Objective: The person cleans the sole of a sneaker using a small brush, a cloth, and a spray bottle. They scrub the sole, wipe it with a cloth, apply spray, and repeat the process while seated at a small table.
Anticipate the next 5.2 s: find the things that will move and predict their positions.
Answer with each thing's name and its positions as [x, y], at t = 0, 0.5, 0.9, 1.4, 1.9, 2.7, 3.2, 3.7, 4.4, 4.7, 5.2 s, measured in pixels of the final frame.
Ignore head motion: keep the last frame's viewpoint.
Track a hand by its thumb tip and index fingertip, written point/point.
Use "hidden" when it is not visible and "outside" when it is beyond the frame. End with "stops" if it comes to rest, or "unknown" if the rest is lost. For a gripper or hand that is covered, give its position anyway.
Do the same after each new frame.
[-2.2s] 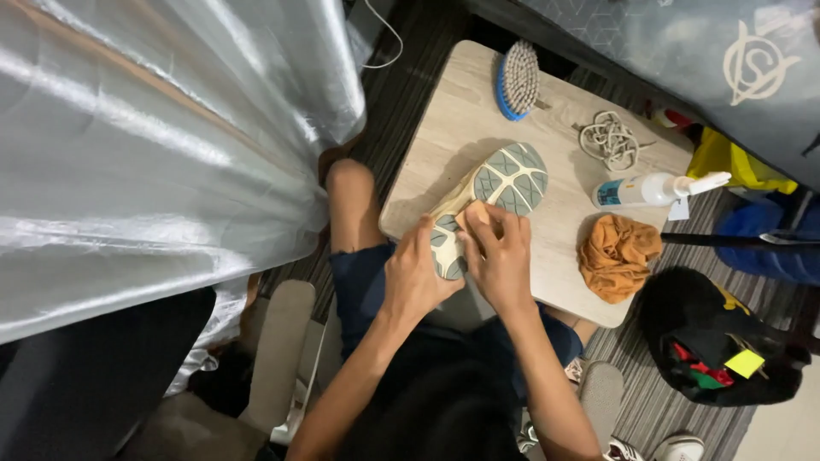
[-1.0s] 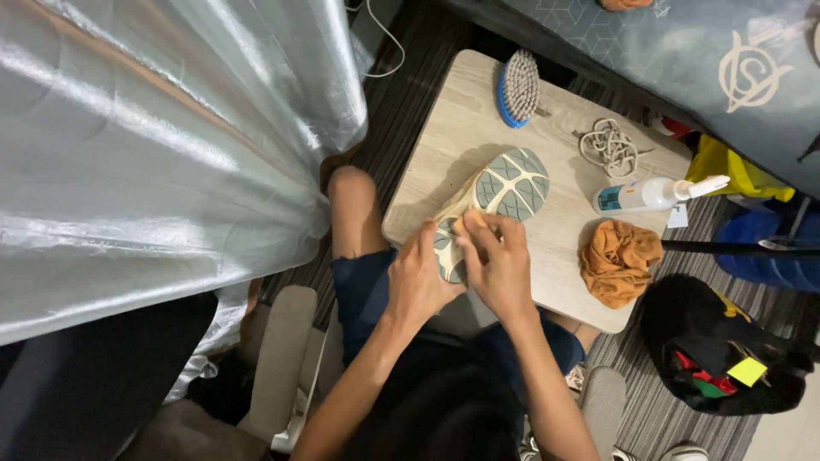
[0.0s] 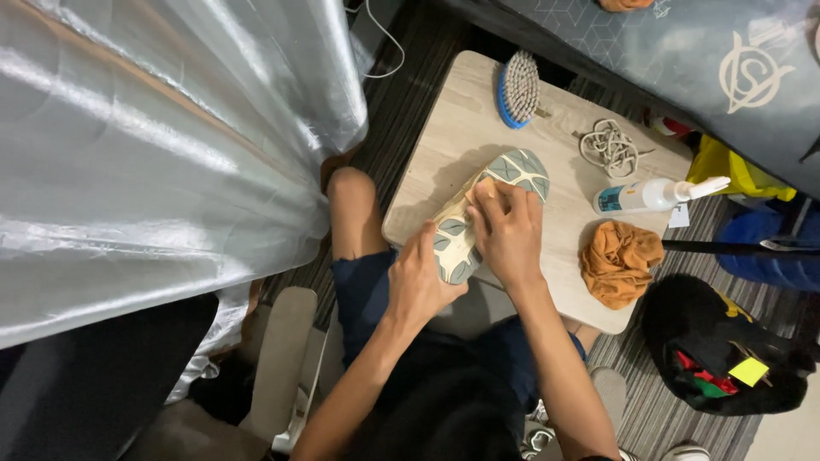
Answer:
small wooden brush: [484, 196] [464, 233] [467, 227] [491, 208] [493, 214] [485, 210] [494, 192] [481, 234] [498, 228] [458, 243] [497, 228]
left hand: [461, 281]/[436, 223] [471, 282]/[437, 223] [466, 281]/[437, 222] [463, 282]/[436, 222] [464, 284]/[437, 223] [463, 285]/[437, 223] [464, 280]/[436, 222] [473, 283]/[435, 220] [467, 277]/[440, 230] [457, 258]/[440, 229] [468, 279]/[434, 224]
right hand: [470, 206]/[479, 189] [452, 245]/[459, 224] [456, 234]/[460, 215] [474, 221]/[480, 201] [477, 228]/[479, 214] [464, 227]/[470, 208] [476, 207]/[482, 193] [470, 248]/[476, 227] [485, 234]/[501, 215] [446, 253]/[459, 234] [483, 237]/[493, 218]

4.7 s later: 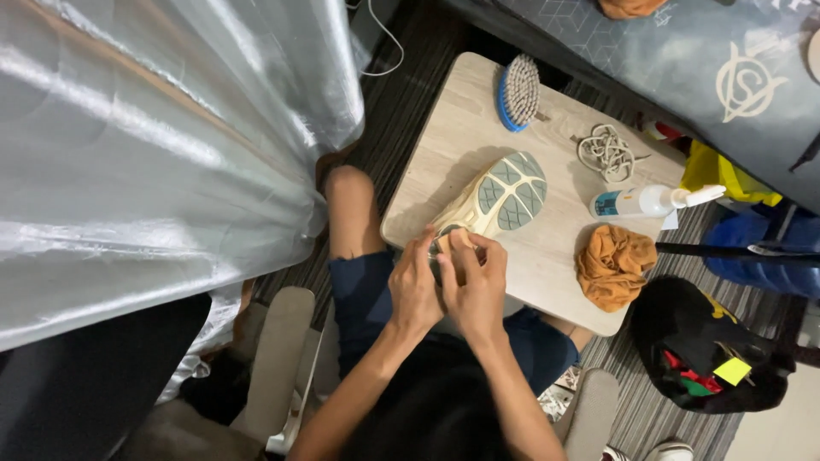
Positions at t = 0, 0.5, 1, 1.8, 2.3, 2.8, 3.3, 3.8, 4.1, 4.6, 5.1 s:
small wooden brush: [455, 246] [492, 230] [503, 223] [502, 250] [500, 241] [537, 261] stops
orange cloth: [615, 266] [615, 266] [615, 266] [615, 266] [615, 266] [615, 266] [613, 248] [489, 229] [485, 238] [500, 217] [476, 262]
left hand: [452, 259]/[436, 231] [463, 281]/[430, 225] [466, 283]/[432, 225] [457, 278]/[422, 218] [453, 279]/[425, 219] [459, 282]/[430, 216] [458, 283]/[440, 229] [455, 280]/[440, 234] [454, 274]/[438, 236] [457, 286]/[437, 232] [462, 289]/[438, 232]
right hand: [442, 255]/[454, 236] [479, 239]/[489, 220] [480, 229]/[488, 208] [483, 259]/[495, 239] [476, 250]/[485, 230] [552, 253]/[555, 244] [590, 258]/[617, 255] [454, 241]/[466, 222] [452, 252]/[460, 242] [483, 217]/[505, 196] [469, 277]/[474, 265]

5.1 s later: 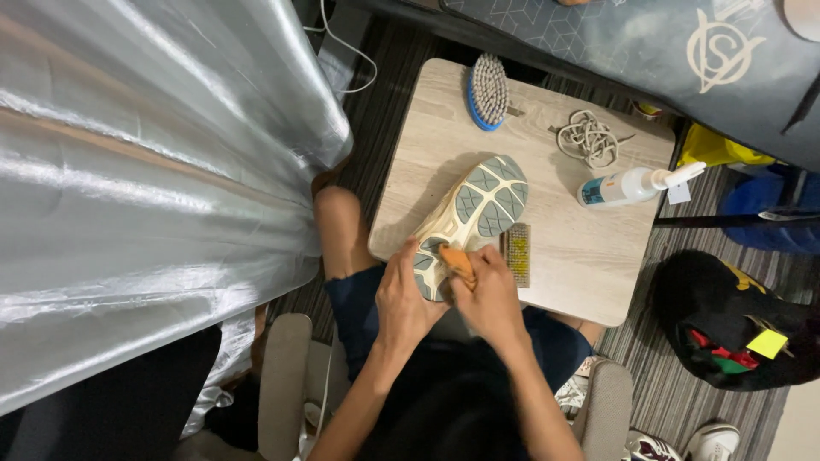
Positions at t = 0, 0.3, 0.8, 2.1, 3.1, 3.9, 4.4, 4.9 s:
orange cloth: [460, 264] [509, 201] [465, 243] [451, 237] [451, 247] [453, 275] [616, 236] [591, 257]
left hand: [450, 291]/[418, 238] [445, 291]/[417, 239] [445, 295]/[416, 240] [437, 289]/[417, 238] [448, 288]/[419, 242] [440, 287]/[417, 238] [469, 297]/[418, 244] [450, 291]/[413, 256]
right hand: [455, 280]/[459, 266] [500, 206]/[509, 203] [459, 255]/[467, 223] [450, 253]/[452, 222] [455, 265]/[448, 233] [444, 285]/[449, 273] [609, 242]/[619, 228] [771, 148]/[808, 118]

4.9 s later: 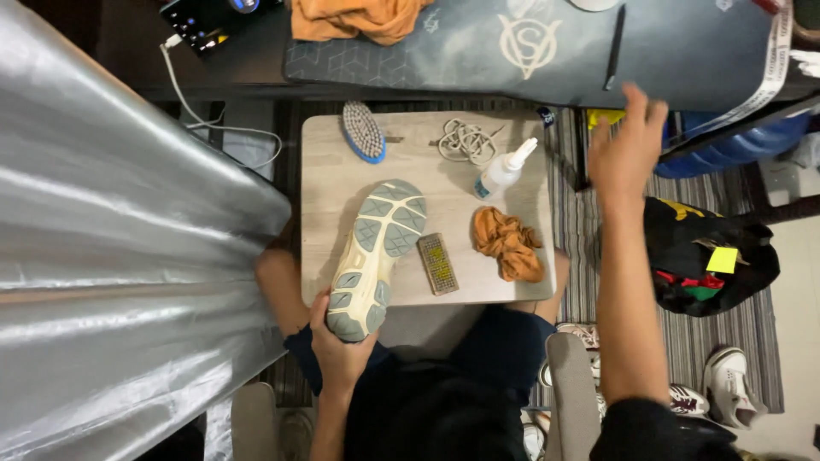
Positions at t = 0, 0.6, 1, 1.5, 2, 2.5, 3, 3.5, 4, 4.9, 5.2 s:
cream sneaker with gray sole: [375, 256] [354, 255] stops
thin black pick tool: [615, 47] [468, 192] [379, 280] [361, 274] [357, 272] [354, 273] [360, 279] [366, 276] [360, 278] stops
left hand: [377, 320]/[324, 299] [369, 325]/[303, 290] [372, 324]/[315, 293] stops

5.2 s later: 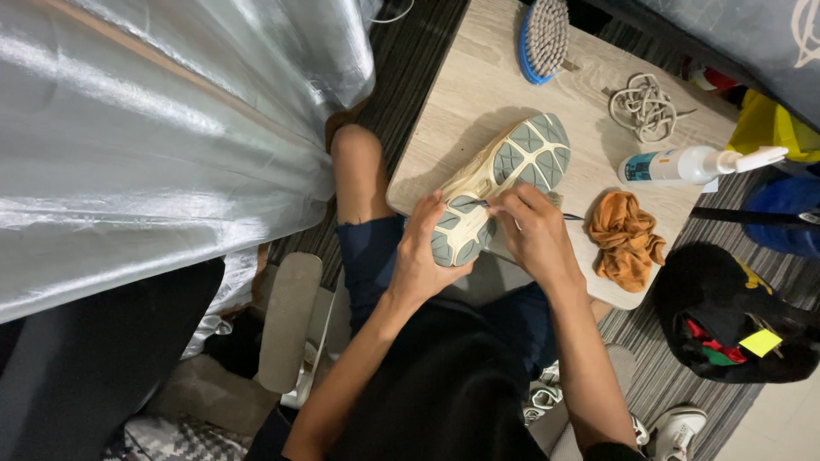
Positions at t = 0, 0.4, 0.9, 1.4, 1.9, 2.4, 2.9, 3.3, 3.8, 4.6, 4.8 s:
thin black pick tool: [528, 210] [529, 212] [540, 232] [508, 259] [497, 248] [494, 247] [495, 246] stops
left hand: [475, 252]/[446, 204] [474, 253]/[445, 203] [476, 255]/[440, 213] [491, 262]/[450, 216] [497, 261]/[456, 225] stops
right hand: [493, 207]/[487, 211] [491, 208]/[489, 207] [552, 235]/[569, 244] [515, 279]/[508, 256] [502, 264]/[499, 236] [499, 266]/[495, 239] [499, 266]/[495, 241] [501, 264]/[495, 237] stops

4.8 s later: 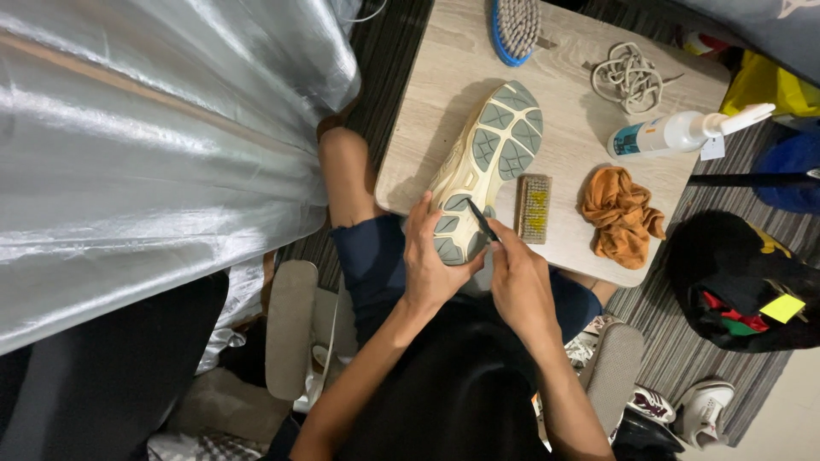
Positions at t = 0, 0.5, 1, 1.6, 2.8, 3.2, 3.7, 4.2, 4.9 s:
thin black pick tool: [487, 225] [485, 225] [469, 235] [495, 235] [480, 227] stops
left hand: [487, 246]/[441, 212] [484, 248]/[440, 209] [487, 247]/[439, 210] [452, 226]/[428, 209] [308, 156]/[253, 143] [472, 259]/[432, 184] [480, 254]/[441, 189] stops
right hand: [498, 244]/[488, 220] [495, 243]/[481, 220] [484, 250]/[468, 225] [504, 250]/[492, 226] [489, 233]/[480, 222] [486, 236]/[481, 225] [494, 236]/[491, 227] stops

